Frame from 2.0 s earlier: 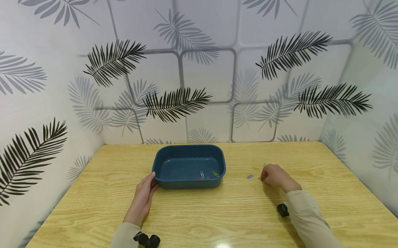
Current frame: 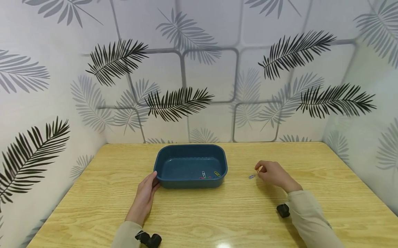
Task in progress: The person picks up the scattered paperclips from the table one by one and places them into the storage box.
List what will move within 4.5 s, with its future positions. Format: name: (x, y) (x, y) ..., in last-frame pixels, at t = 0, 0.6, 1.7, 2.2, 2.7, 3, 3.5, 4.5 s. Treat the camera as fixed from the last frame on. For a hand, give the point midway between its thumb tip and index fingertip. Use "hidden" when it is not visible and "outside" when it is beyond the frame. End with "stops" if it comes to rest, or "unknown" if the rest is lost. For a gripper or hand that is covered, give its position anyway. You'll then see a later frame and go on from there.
pink paperclip: (259, 170) (241, 162) (215, 159) (210, 160) (210, 160) (210, 160) (208, 164) (211, 178)
right hand: (253, 168) (237, 158) (216, 155) (211, 157) (210, 158) (210, 159) (209, 161) (238, 153)

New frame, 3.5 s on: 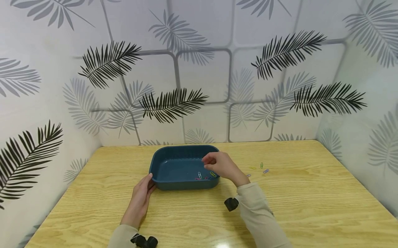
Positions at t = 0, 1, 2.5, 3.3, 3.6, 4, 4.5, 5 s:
pink paperclip: (204, 165) (206, 178) stops
right hand: (204, 162) (233, 153) (262, 168) (261, 171) (260, 171) (260, 172) (260, 172) (257, 169)

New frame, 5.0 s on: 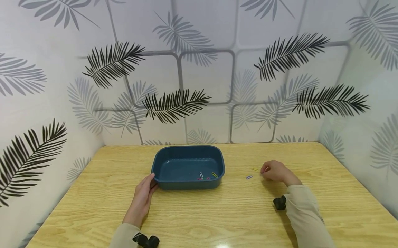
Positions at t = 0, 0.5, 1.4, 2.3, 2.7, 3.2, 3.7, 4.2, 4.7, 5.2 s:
blue paperclip: (262, 174) (254, 162) (223, 161) (214, 164) (213, 165) (214, 165) hidden hidden hidden hidden
right hand: (259, 171) (250, 160) (223, 157) (214, 160) (214, 161) (214, 160) (217, 160) (236, 154) (254, 155) (261, 162)

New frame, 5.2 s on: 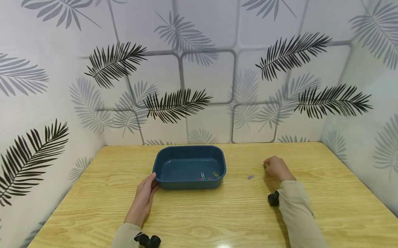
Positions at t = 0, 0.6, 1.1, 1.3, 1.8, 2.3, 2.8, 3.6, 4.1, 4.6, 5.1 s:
green paperclip: (266, 167) (266, 167) (265, 168) (264, 169) (264, 169) (263, 170) (262, 169) (258, 166) (253, 164) (245, 161) (238, 161)
right hand: (262, 162) (263, 165) (261, 165) (260, 166) (262, 168) (261, 167) (259, 166) (255, 164) (249, 159) (243, 156) (236, 156)

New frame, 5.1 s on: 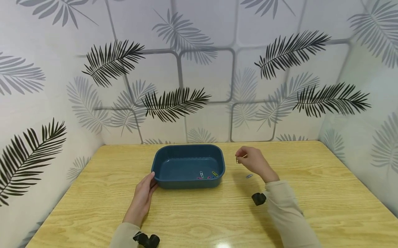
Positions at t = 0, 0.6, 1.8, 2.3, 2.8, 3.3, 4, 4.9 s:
green paperclip: (237, 160) (227, 162) (219, 163) hidden hidden hidden hidden hidden
right hand: (235, 155) (226, 156) (218, 157) (220, 155) (224, 155) (242, 150) (246, 167) (247, 174)

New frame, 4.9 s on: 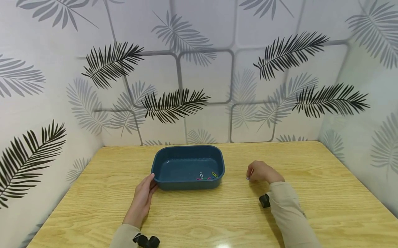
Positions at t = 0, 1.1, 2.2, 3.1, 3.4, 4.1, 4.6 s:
blue paperclip: (248, 178) (246, 175) (236, 165) (219, 165) (215, 169) stops
right hand: (247, 174) (244, 171) (232, 159) (217, 161) (214, 164) stops

